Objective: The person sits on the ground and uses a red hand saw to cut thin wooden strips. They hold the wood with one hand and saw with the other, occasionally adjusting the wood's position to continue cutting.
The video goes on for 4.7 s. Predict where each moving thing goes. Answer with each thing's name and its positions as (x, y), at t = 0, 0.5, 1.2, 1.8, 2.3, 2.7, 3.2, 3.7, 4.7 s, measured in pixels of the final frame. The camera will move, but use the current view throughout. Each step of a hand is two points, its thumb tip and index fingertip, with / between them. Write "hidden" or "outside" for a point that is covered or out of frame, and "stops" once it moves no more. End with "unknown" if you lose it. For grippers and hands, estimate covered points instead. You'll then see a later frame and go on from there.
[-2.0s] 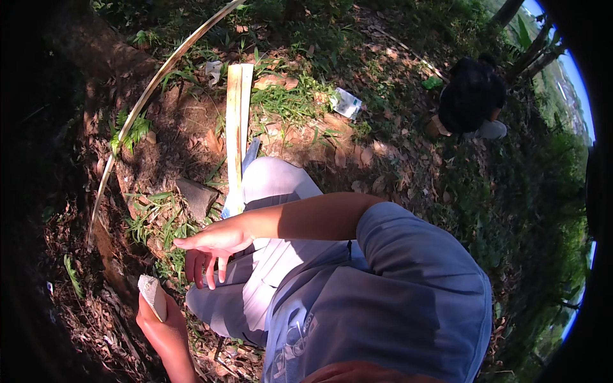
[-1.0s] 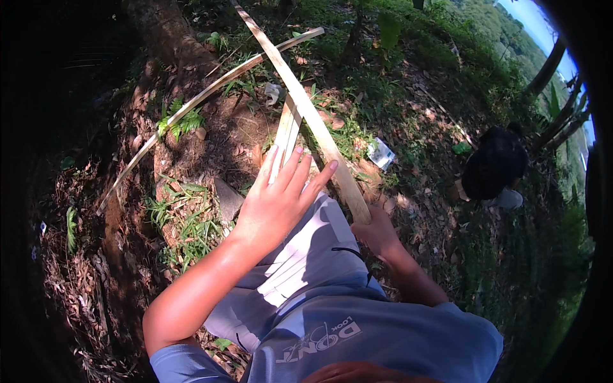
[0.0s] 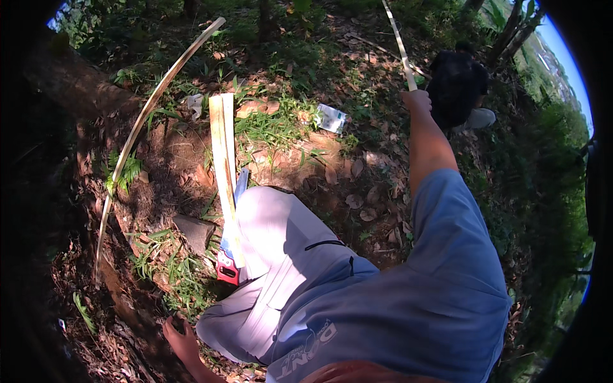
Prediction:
shorter wooden strip: (399, 43) (380, 67) stops
long wooden strip: (140, 120) (140, 120) (140, 120) (140, 120) (108, 174) (113, 171) (126, 158) (182, 176) (202, 199)
left hand: (185, 325)/(171, 319) (193, 337)/(187, 335) (203, 316)/(197, 318) (207, 314)/(203, 315) (210, 311)/(203, 309) (210, 310)/(204, 309) (211, 309)/(209, 311) (206, 312)/(204, 315) (181, 264)/(182, 261)
right hand: (397, 88)/(411, 98) (358, 213)/(365, 209) (289, 161)/(296, 163) (208, 108)/(207, 101) (166, 91)/(150, 89) (171, 101)/(166, 99) (180, 127)/(179, 126) (214, 170)/(213, 164) (350, 164)/(350, 157)

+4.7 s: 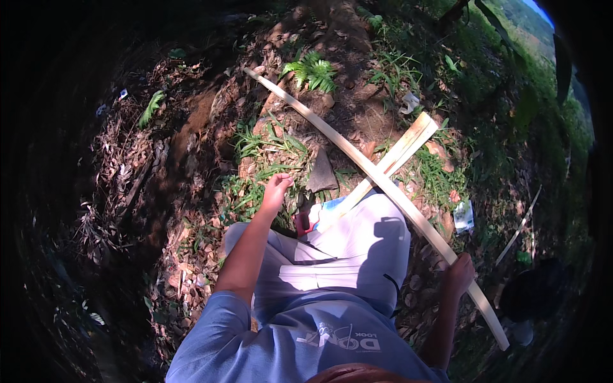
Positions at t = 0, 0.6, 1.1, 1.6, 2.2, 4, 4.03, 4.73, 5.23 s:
long wooden strip: (369, 168) (378, 190) (326, 216) (299, 208) (299, 226) (303, 239) (304, 237) (311, 236) (310, 236)
left hand: (291, 178)/(292, 177) (343, 154)/(346, 158) (238, 209)/(248, 210) (244, 258)/(256, 253) (241, 278)/(235, 275) (310, 241)/(299, 230) (314, 239)/(305, 230) (320, 243)/(314, 237) (318, 242)/(313, 237)
right hand: (457, 262)/(462, 258) (459, 287)/(466, 279) (431, 210)/(432, 203) (365, 148)/(356, 140) (371, 172)/(368, 150) (373, 164)/(381, 163) (375, 164)/(386, 160) (341, 217)/(335, 212) (336, 216)/(333, 212)

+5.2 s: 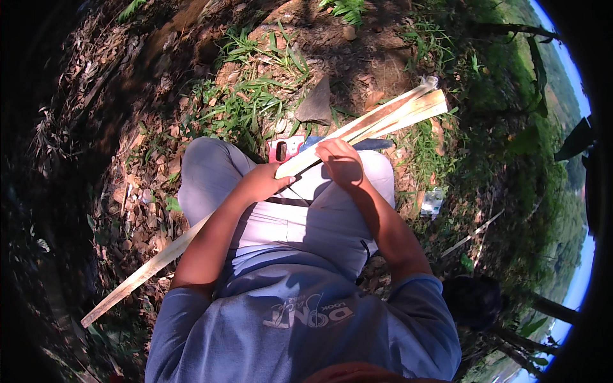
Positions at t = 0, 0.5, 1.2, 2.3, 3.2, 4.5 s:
long wooden strip: (284, 170) (280, 171) (280, 171) (284, 164) (197, 224) (284, 167)
red-handled hand saw: (311, 146) (311, 146) (317, 146) (410, 172) (352, 168) (305, 171)
left hand: (292, 179)/(285, 172) (290, 179)/(284, 183) (291, 176)/(284, 183) (286, 168)/(279, 178) (341, 202)/(331, 199) (299, 172)/(287, 177)
right hand: (320, 157)/(319, 151) (375, 126)/(378, 122) (388, 138)/(388, 136) (484, 176)/(483, 174) unknown

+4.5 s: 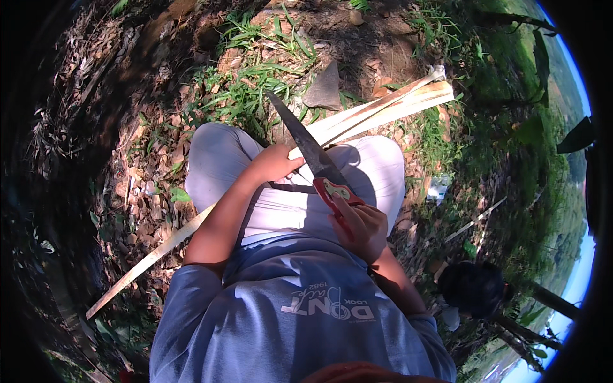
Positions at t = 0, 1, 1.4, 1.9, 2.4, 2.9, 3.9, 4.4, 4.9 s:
long wooden strip: (293, 154) (265, 171) (285, 161) (261, 172) (283, 163) (284, 162) (254, 182) (254, 182) (270, 172)
red-handled hand saw: (316, 158) (299, 149) (296, 151) (283, 150) (304, 164) (318, 180) (306, 156) stops
left hand: (309, 158)/(295, 164) (276, 178)/(265, 164) (293, 167)/(278, 165) (285, 168)/(274, 169) (288, 170)/(273, 169) (289, 169)/(273, 168) (251, 143)/(271, 129) (238, 140)/(238, 116) (291, 165)/(277, 157)
right hand: (334, 217)/(337, 193) (321, 207)/(321, 178) (309, 205)/(307, 180) (299, 193)/(294, 169) (329, 215)/(323, 189) (344, 238)/(337, 217) (318, 200)/(313, 176) stops

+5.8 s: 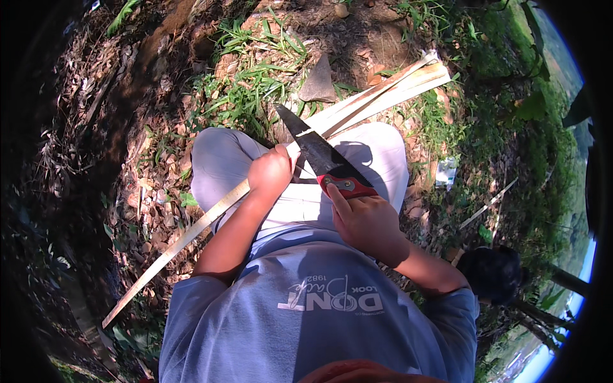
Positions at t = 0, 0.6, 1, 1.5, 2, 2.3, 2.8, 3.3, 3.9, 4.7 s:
long wooden strip: (273, 167) (275, 164) (278, 163) (278, 162) (281, 161) (281, 163) (281, 164) (295, 154) stops
red-handled hand saw: (323, 158) (341, 166) (335, 157) (321, 136) (345, 155) (332, 135) (364, 166) (367, 146) (382, 159) (375, 145)
left hand: (296, 156)/(278, 159) (297, 155)/(279, 158) (297, 156)/(278, 159) (296, 155)/(278, 158) (296, 158)/(279, 160) (294, 158)/(277, 159) (295, 158)/(277, 160) (308, 149)/(290, 150) stops
right hand: (340, 209)/(333, 187) (363, 223)/(358, 198) (348, 210)/(344, 187) (335, 182)/(331, 160) (360, 204)/(356, 182) (341, 178)/(340, 157) (388, 226)/(383, 201) (376, 200)/(373, 176) (391, 217)/(392, 193) (383, 188)/(386, 172)

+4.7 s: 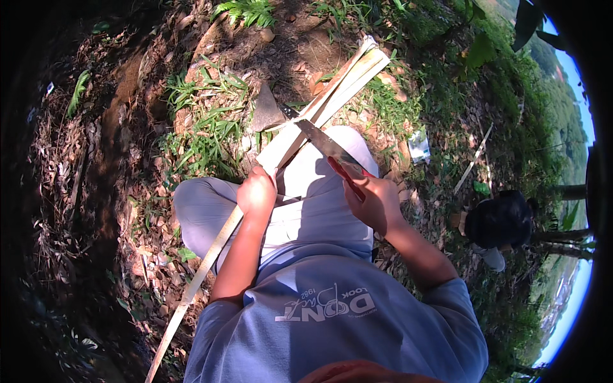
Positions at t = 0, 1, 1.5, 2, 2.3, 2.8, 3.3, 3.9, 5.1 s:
long wooden strip: (262, 179) (261, 185) (262, 182) (261, 185) (261, 185) (261, 187) (262, 189) (264, 188) (221, 154)
red-handled hand saw: (329, 149) (311, 50) (287, 67) (287, 67) (287, 67) (287, 67) (287, 67) (287, 67) (292, 67)
thin wood sliver: hidden hidden hidden (301, 96) (315, 87) (328, 85) (340, 75) (442, 106) hidden
left hand: (274, 174)/(259, 179) (275, 174)/(260, 181) (273, 174)/(259, 182) (275, 176)/(260, 183) (276, 176)/(261, 183) (277, 176)/(262, 183) (274, 178)/(259, 185) (277, 181)/(263, 185) (219, 179)/(221, 179)
right hand: (350, 185)/(348, 171) (303, 79)/(309, 64) (296, 138)/(291, 125) (302, 110)/(299, 112) (310, 99)/(304, 106) (324, 85)/(318, 87) (352, 54)/(347, 54) (428, 118)/(441, 112) (299, 97)/(297, 79)

